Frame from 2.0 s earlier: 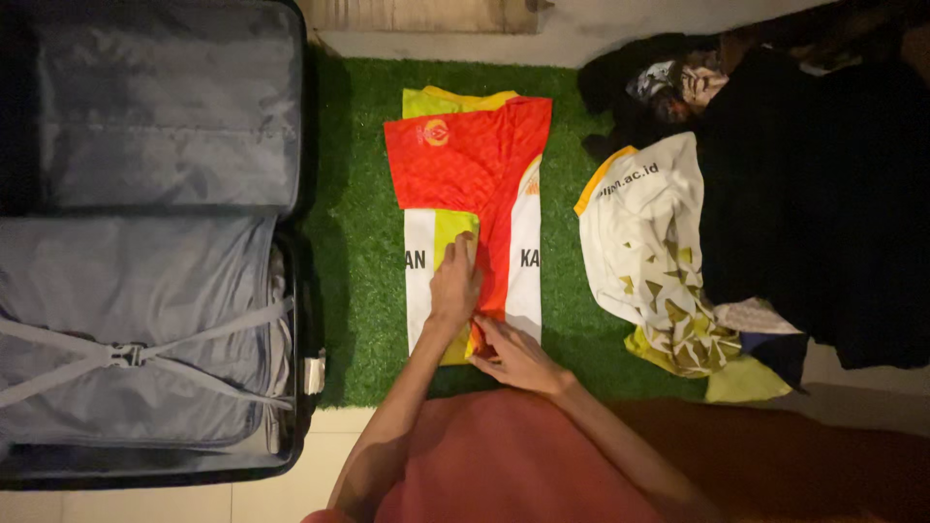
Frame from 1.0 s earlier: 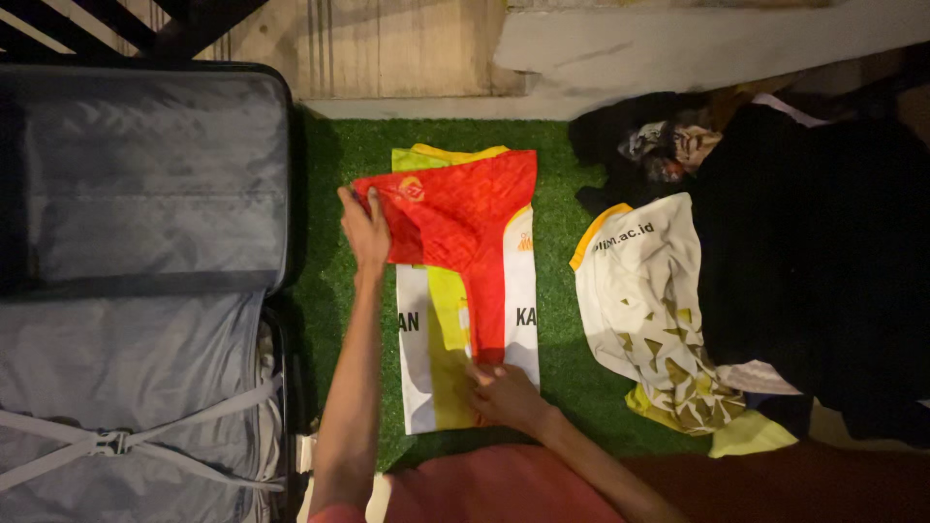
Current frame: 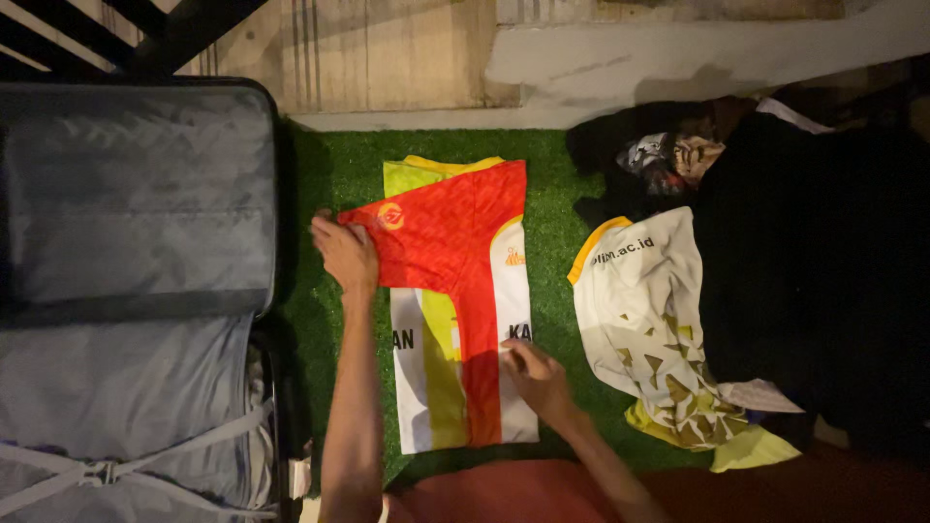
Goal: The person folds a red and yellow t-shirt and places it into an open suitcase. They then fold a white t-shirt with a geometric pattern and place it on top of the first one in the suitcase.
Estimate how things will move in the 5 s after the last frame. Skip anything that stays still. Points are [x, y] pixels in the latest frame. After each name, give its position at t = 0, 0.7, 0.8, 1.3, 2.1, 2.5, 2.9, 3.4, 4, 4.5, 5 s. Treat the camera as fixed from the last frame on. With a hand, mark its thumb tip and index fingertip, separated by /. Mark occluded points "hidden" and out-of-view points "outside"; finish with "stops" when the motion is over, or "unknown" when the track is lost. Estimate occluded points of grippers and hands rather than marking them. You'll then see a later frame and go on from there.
left hand: [354, 221]/[327, 210] [520, 153]/[517, 140] [524, 153]/[514, 137] [526, 205]/[508, 166] [369, 237]/[362, 234] [484, 286]/[476, 256] [447, 290]/[440, 270] [450, 295]/[436, 280] [439, 278]/[430, 283] [470, 329]/[460, 308] [461, 373]/[456, 360]
right hand: [505, 359]/[506, 344] [532, 325]/[545, 304] [531, 325]/[543, 304] [499, 341]/[507, 294] [473, 256]/[465, 249] [487, 198]/[486, 196] [494, 218]/[498, 194] [503, 213]/[509, 189] [443, 178]/[450, 174] [461, 233]/[454, 216] [495, 389]/[496, 369]

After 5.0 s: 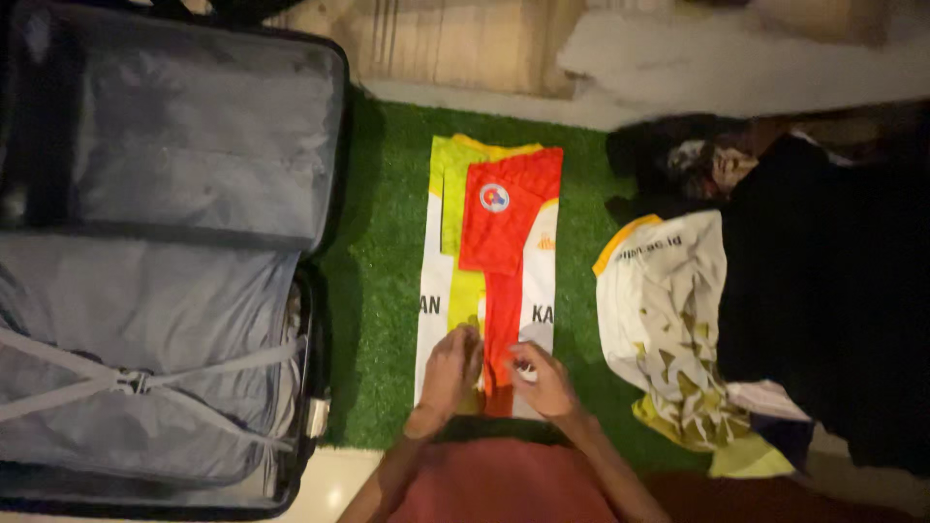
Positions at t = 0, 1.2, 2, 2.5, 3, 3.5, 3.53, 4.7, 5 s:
left hand: [477, 347]/[474, 335] [477, 411]/[484, 372] [465, 414]/[483, 393] [470, 398]/[477, 385] [466, 406]/[479, 387] [478, 429]/[476, 404] [480, 420]/[476, 398] [434, 171]/[422, 161] [437, 168]/[435, 164]
right hand: [508, 366]/[512, 348] [462, 436]/[484, 388] [501, 436]/[496, 403] [495, 437]/[496, 404] [513, 419]/[501, 401] [490, 419]/[496, 406] [491, 410]/[496, 399] [538, 196]/[553, 189] [543, 184]/[540, 184]

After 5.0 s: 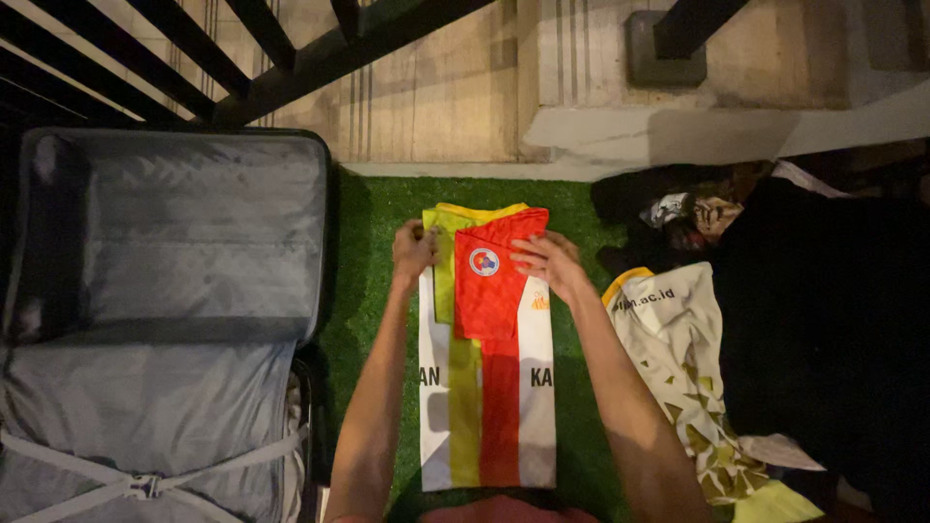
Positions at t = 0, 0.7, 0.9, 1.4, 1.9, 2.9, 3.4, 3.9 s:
red, yellow and white t-shirt: [487, 346] [487, 365] [490, 394] [494, 408] [497, 416] [497, 429] [500, 435] [500, 437]
left hand: [433, 229]/[430, 224] [407, 274]/[421, 288] [394, 327]/[415, 341] [435, 441]/[424, 432] [446, 469]/[425, 448] [508, 451]/[496, 407] [521, 412]/[516, 374] [492, 405]/[474, 364]
right hand: [538, 238]/[535, 236] [587, 268]/[565, 275] [604, 316]/[579, 326] [558, 423]/[564, 417] [556, 462]/[576, 436] [520, 460]/[529, 422] [523, 409]/[530, 374] [527, 411]/[537, 374]

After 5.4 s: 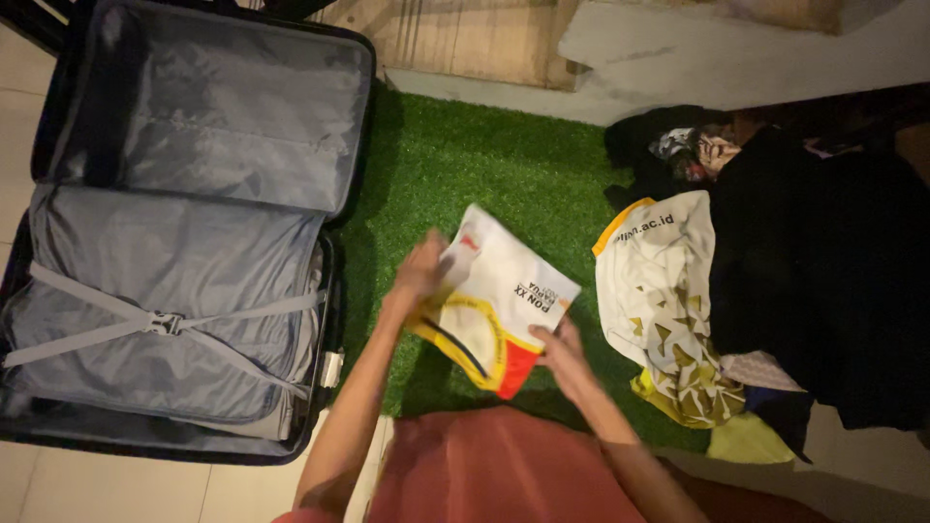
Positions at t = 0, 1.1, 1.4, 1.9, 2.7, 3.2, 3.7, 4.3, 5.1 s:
red, yellow and white t-shirt: [491, 299] [476, 260] [477, 278] [472, 297] stops
left hand: [450, 264]/[445, 252] [457, 302]/[458, 297] [429, 294]/[426, 291] [421, 339]/[408, 327] [483, 352]/[488, 317] [443, 290]/[414, 257] [406, 263]/[380, 242] [404, 256]/[388, 243] [441, 314]/[412, 285]
right hand: [532, 328]/[534, 311] [539, 247]/[550, 242] [544, 302]/[548, 304] [539, 344]/[542, 348] [506, 337]/[505, 303] [490, 274]/[497, 239] [522, 242]/[531, 221] [525, 234]/[528, 214] [532, 292]/[544, 264]

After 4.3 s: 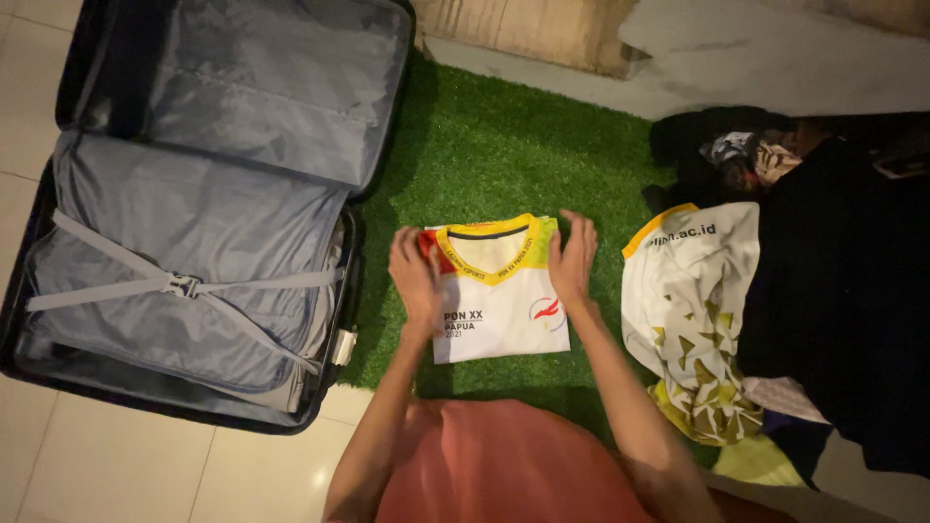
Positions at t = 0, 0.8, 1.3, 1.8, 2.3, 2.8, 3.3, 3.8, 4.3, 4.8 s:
red, yellow and white t-shirt: [497, 288] [494, 290] [505, 288] [496, 305] [457, 323] [257, 348] [224, 358] [192, 298] [195, 117] [270, 96]
left hand: [433, 247]/[418, 232] [465, 310]/[439, 278] [458, 291]/[435, 282] [450, 301]/[433, 279] [383, 323]/[381, 288] [114, 350]/[131, 296] [86, 365]/[102, 310] [58, 286]/[73, 241] [66, 84]/[72, 46] [189, 93]/[161, 49]
right hand: [559, 236]/[565, 216] [558, 295]/[574, 269] [551, 293]/[558, 288] [543, 321]/[538, 304] [503, 353]/[510, 308] [297, 378]/[335, 329] [254, 387]/[286, 335] [206, 322]/[245, 272] [210, 122]/[237, 88] [318, 121]/[342, 100]

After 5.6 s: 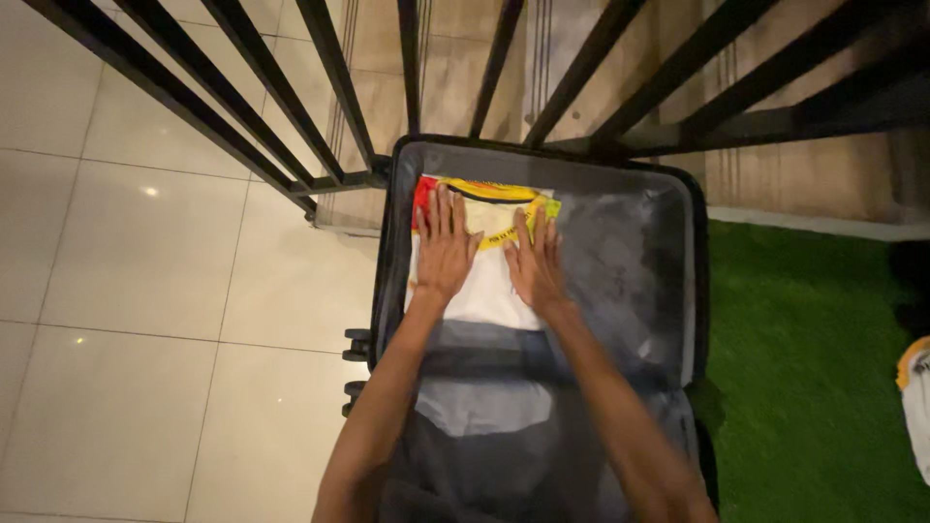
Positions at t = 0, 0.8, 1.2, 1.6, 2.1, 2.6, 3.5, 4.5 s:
red, yellow and white t-shirt: [482, 253] [480, 249] [478, 250] [473, 235] stops
left hand: [482, 232]/[454, 192] [483, 276]/[435, 222] [480, 290]/[430, 235] [491, 316]/[450, 264] outside/[579, 485] outside outside [901, 439]/[876, 414]
right hand: [506, 246]/[522, 212] [497, 263]/[524, 220] [495, 283]/[513, 235] [532, 335]/[552, 299] [614, 510]/[613, 495] outside outside outside

